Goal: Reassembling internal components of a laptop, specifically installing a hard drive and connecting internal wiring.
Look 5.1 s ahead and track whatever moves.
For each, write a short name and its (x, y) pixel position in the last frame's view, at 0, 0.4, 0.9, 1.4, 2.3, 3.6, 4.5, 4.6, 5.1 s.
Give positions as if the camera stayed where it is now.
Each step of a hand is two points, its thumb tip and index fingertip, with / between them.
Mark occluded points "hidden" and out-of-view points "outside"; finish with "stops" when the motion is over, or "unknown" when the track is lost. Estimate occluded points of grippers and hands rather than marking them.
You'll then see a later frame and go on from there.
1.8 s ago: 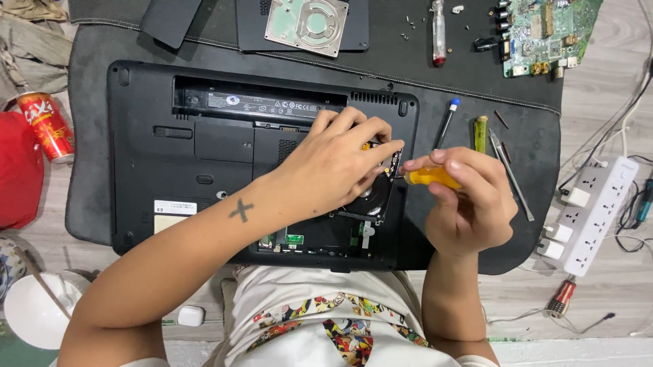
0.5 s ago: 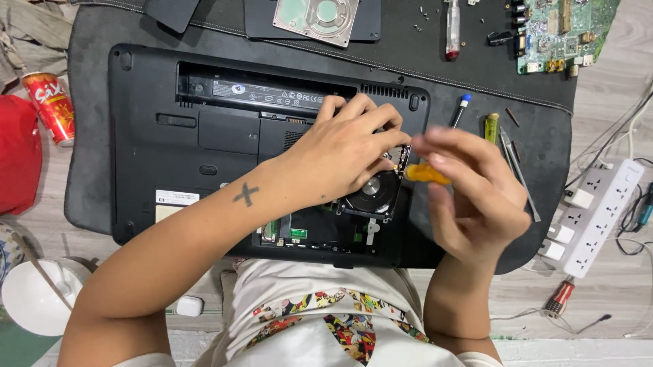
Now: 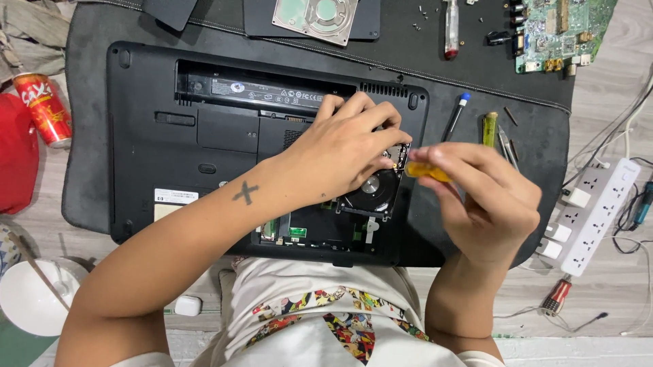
yellow-handled screwdriver: (426, 170) (427, 172) (423, 173) (418, 181) (419, 179) (433, 194) (475, 169) (472, 171) (478, 167)
left hand: (389, 161)/(402, 141) (389, 162)/(402, 140) (388, 163)/(401, 140) (387, 164)/(401, 141) (390, 163)/(402, 139) (391, 165)/(401, 144) (387, 151)/(392, 153) (378, 140)/(385, 140) (323, 58)/outside
right hand: (420, 166)/(431, 156) (419, 165)/(439, 153) (412, 169)/(426, 171) (416, 172)/(419, 175) (421, 170)/(422, 171) (422, 184)/(433, 170) (466, 173)/(481, 165) (469, 172)/(484, 161) (472, 123)/(482, 102)

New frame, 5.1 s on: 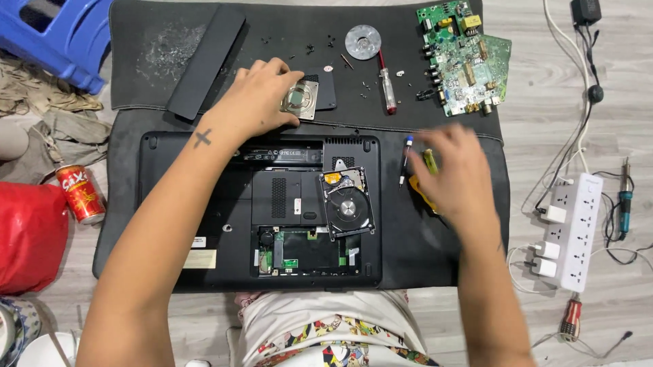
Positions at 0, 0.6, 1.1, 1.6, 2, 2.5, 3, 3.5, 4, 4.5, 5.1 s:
shiny hard drive platter: (362, 42) (360, 41) (359, 153) (351, 206) (353, 205) (395, 203) (383, 210) (350, 202) stops
left hand: (295, 124)/(300, 76) (280, 117)/(286, 76) (290, 186)/(300, 145) (336, 237)/(332, 199) (332, 230)/(328, 193) (330, 225)/(327, 189) (330, 223)/(327, 187) (329, 221)/(329, 192) (330, 222)/(332, 193) (330, 222)/(333, 193) (332, 222)/(334, 202)
right hand: (410, 154)/(414, 138) (367, 58)/(354, 13) (368, 176)/(369, 146) (355, 225)/(357, 199) (352, 230)/(360, 199) (424, 207)/(394, 206) (379, 226)/(396, 193) (349, 220)/(354, 193) (346, 223)/(353, 192) (346, 224)/(352, 190) (361, 219)/(363, 200)

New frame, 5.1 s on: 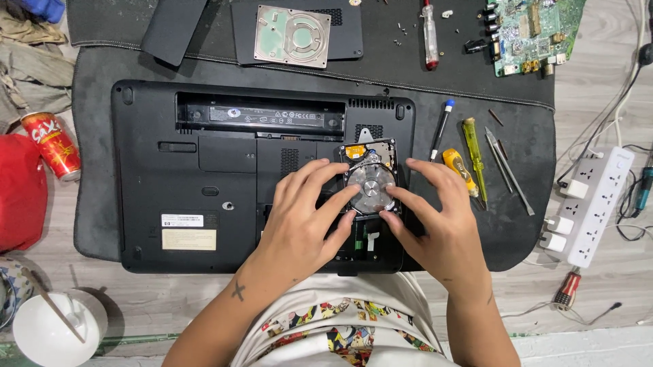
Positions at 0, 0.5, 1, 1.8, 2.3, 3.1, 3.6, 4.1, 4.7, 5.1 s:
small round metal spindle clamp: outside outside outside outside outside outside outside (375, 176) (362, 183) (363, 183)
left hand: (351, 211)/(355, 188) (352, 210)/(356, 186) (351, 211)/(356, 186) (356, 229)/(372, 158) (352, 221)/(368, 153) (353, 217)/(364, 155) (351, 217)/(360, 153) (350, 204)/(356, 171) (346, 197)/(352, 173) (358, 199)/(360, 169)
right hand: (386, 209)/(391, 188) (377, 222)/(384, 180) (368, 238)/(368, 204) (381, 232)/(389, 180) (396, 210)/(402, 179) outside outside (382, 188)/(377, 178) (372, 193)/(366, 182) (375, 195)/(370, 175)

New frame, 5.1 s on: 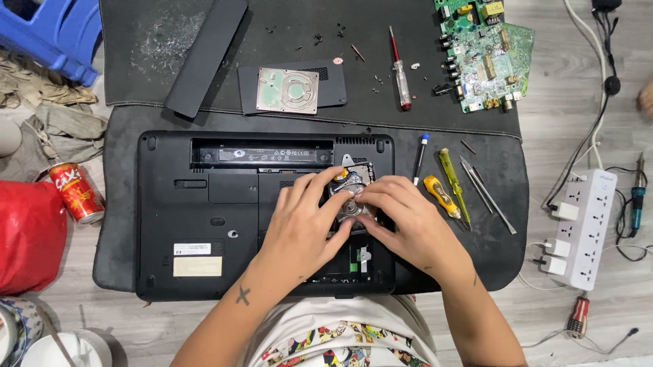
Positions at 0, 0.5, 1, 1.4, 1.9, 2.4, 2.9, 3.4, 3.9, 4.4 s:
small round metal spindle clamp: (350, 207) (351, 208) (337, 206) (337, 206) (349, 211) (375, 225) (426, 231) (446, 245) stops
left hand: (348, 222)/(348, 196) (346, 217)/(345, 199) (335, 213)/(332, 198) (336, 213)/(333, 197) (347, 219)/(345, 203) (367, 235)/(368, 219) (402, 236)/(410, 220) (418, 240)/(435, 236) (419, 238)/(437, 225) (423, 243)/(435, 230)
right hand: (362, 217)/(355, 199) (363, 214)/(356, 200) (364, 213)/(359, 200) (361, 215)/(358, 200) (367, 214)/(362, 211) (375, 232)/(371, 224) (416, 227)/(414, 230) (424, 237)/(423, 238) (428, 236)/(417, 228) (418, 238)/(408, 238)

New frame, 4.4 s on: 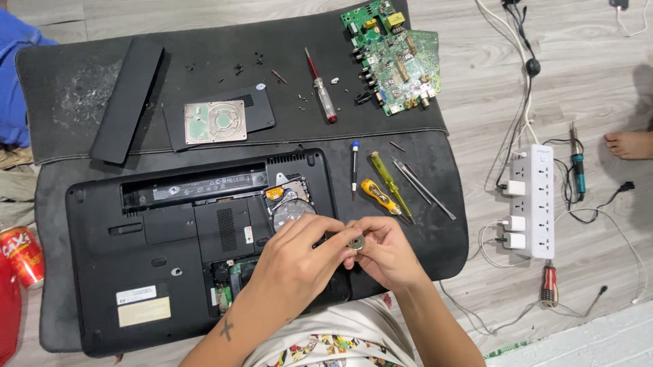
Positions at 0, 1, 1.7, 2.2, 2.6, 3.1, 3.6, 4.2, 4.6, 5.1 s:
small round metal spindle clamp: (356, 243) (289, 220) (291, 219) (291, 219) (296, 228) (279, 236) (284, 223) (290, 220) stops
left hand: (350, 246)/(358, 231) (283, 230)/(288, 228) (284, 229)/(287, 224) (285, 228)/(287, 210) (291, 239)/(282, 219) (266, 238)/(278, 238) (287, 226)/(282, 225) (288, 226)/(289, 209) (288, 226)/(289, 208) (284, 225)/(285, 222)
right hand: (355, 241)/(348, 243) (356, 215)/(354, 209) (357, 218)/(359, 209) (357, 219)/(359, 210) (357, 218)/(359, 210) (357, 215)/(360, 213) (358, 213)/(363, 211) stops

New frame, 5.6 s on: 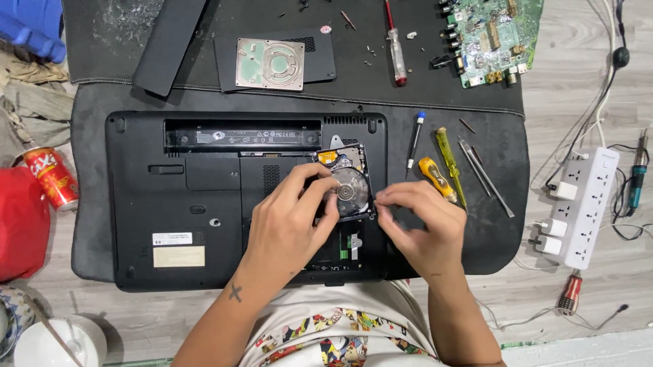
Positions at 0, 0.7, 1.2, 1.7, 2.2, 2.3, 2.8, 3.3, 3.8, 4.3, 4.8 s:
left hand: (330, 196)/(335, 188) (340, 211)/(350, 210) (343, 219)/(345, 222) (326, 192)/(328, 190) (301, 191)/(318, 183) (292, 184)/(312, 175) (305, 187)/(317, 177) (309, 190)/(319, 183) (310, 190)/(320, 184) (334, 211)/(343, 208) (336, 206)/(346, 210)
right hand: (376, 201)/(378, 205) (355, 206)/(361, 215) (353, 216)/(351, 216) (356, 193)/(352, 195) (361, 194)/(354, 194) (352, 198)/(347, 198) (340, 204)/(335, 204) (339, 203)/(332, 204) (333, 201)/(344, 204) (346, 201)/(344, 207) (348, 205)/(344, 209)

